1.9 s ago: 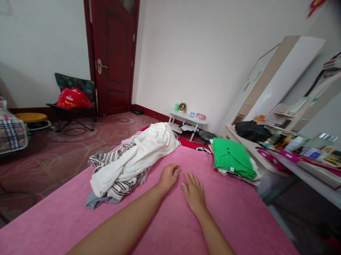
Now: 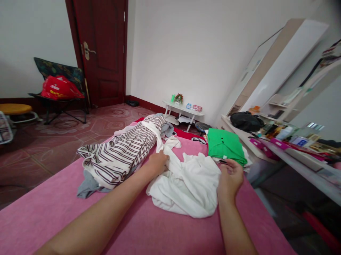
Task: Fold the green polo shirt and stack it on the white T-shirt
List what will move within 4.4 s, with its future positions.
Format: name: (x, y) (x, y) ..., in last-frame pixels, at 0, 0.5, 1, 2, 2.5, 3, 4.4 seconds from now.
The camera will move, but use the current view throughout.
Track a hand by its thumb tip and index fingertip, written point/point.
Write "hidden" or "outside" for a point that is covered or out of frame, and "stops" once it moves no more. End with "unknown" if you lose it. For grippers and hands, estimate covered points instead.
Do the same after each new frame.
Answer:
white buttoned shirt: (185, 182) (194, 182) (199, 184) (202, 158) (207, 169) (187, 187) (181, 182)
left hand: (165, 167)/(169, 160) (184, 159)/(186, 149) (176, 178)/(179, 171) (155, 129)/(154, 128) (148, 127)/(146, 128) (140, 117)/(137, 116) (164, 148)/(164, 147)

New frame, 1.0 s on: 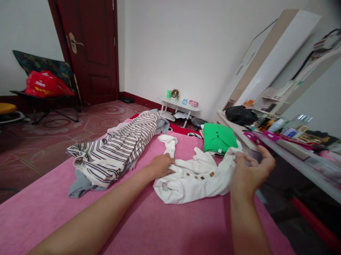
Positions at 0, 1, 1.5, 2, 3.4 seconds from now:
white buttoned shirt: (194, 177) (196, 152) (201, 162) (181, 181) (177, 176)
left hand: (172, 173)/(175, 165) (148, 124)/(147, 123) (141, 122)/(139, 123) (132, 112)/(129, 111) (159, 144)/(159, 142)
right hand: (235, 152)/(251, 145) (234, 151)/(239, 154) (251, 158)/(262, 155) (234, 154)/(235, 158) (211, 155)/(210, 154)

